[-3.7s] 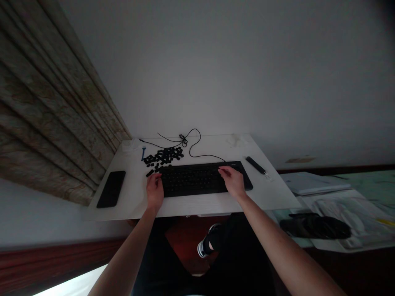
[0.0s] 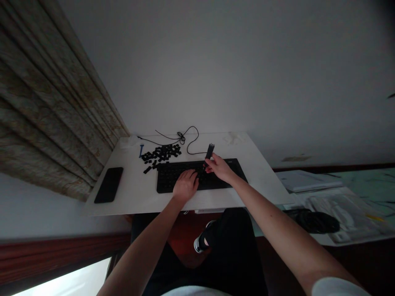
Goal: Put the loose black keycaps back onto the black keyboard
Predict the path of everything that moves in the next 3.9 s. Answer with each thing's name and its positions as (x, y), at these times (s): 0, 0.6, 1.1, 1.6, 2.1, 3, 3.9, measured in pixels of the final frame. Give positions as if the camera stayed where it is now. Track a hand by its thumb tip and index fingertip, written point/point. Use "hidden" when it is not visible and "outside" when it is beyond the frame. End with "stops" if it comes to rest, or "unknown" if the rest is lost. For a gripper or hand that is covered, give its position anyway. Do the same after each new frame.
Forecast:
left hand: (197, 180)/(199, 174) (196, 180)/(198, 175) (198, 180)/(198, 174) (199, 173)/(200, 173) (200, 174)/(201, 173) (197, 167)/(199, 168) (200, 173)/(199, 170)
right hand: (204, 160)/(205, 160) (202, 167)/(201, 161) (202, 166)/(202, 163) (202, 167)/(202, 163) (202, 168)/(202, 165) (204, 167)/(205, 166) (200, 166)/(199, 163)

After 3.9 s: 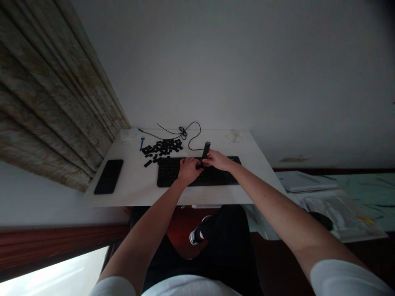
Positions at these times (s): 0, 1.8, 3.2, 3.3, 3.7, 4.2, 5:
black keycap puller: (206, 151) (269, 150) (247, 161) stops
black keycap: (201, 164) (194, 161) (195, 170) (196, 172) (197, 177) (188, 180) (166, 167)
left hand: (201, 169)/(200, 166) (193, 162)/(192, 158) (192, 171)/(190, 171) (193, 172)/(191, 173) (197, 176)/(194, 177) (165, 175)/(166, 171) (160, 174)/(162, 168)
right hand: (202, 162)/(201, 159) (255, 156)/(255, 157) (199, 179)/(195, 168) (197, 179)/(192, 170) (194, 181)/(195, 181) (189, 181)/(187, 180) (167, 169)/(166, 169)

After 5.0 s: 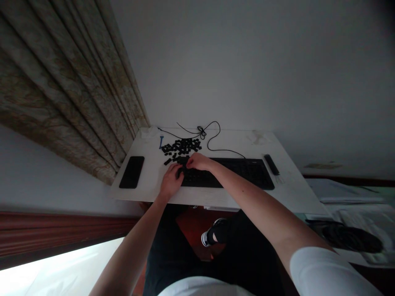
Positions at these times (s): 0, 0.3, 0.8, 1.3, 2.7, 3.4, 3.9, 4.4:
black keycap: hidden hidden hidden hidden hidden (194, 144) (201, 151) (214, 171)
left hand: (181, 173)/(183, 167) (181, 173)/(184, 167) (182, 174)/(184, 168) (186, 175)/(187, 168) (181, 158)/(184, 152) (191, 150)/(194, 149) (200, 153)/(198, 148) (212, 172)/(208, 167)
right hand: (188, 168)/(186, 168) (187, 168)/(187, 169) (188, 170)/(188, 170) (218, 158)/(218, 160) (286, 173)/(285, 174) (286, 172)/(286, 173) (288, 172)/(286, 173) (281, 171)/(279, 171)

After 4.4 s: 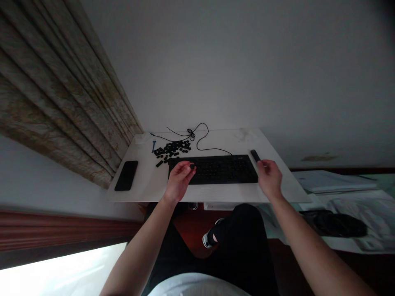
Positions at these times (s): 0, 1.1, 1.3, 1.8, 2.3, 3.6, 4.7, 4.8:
black keycap: (193, 166) (199, 178) (186, 173) (177, 169) (177, 170) (178, 170) hidden hidden
left hand: (190, 167)/(188, 164) (176, 175)/(177, 171) (171, 174)/(172, 168) (171, 175)/(173, 169) (170, 175)/(173, 169) (166, 173)/(168, 168) (164, 160)/(163, 157) (169, 161)/(168, 158)
right hand: (258, 163)/(258, 164) (197, 178)/(197, 179) (185, 174)/(185, 174) (177, 171)/(177, 171) (177, 172)/(178, 172) (177, 173)/(180, 168) (209, 170)/(211, 172) (209, 170)/(211, 172)

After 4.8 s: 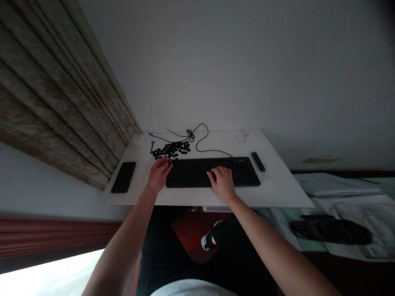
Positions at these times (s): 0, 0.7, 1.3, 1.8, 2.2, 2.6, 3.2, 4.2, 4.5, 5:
black keycap: (170, 163) (194, 174) (197, 181) (207, 182) (199, 166) (184, 160) (195, 160) (181, 164) stops
left hand: (168, 164)/(166, 159) (190, 174)/(187, 171) (198, 185)/(196, 184) (173, 174)/(175, 172) (170, 173)/(170, 168) stops
right hand: (208, 173)/(210, 175) (196, 177)/(193, 172) (198, 181)/(198, 181) (207, 182)/(206, 182) (198, 167)/(198, 168) (184, 162)/(185, 163) (195, 162)/(195, 163) (181, 166)/(181, 167) stops

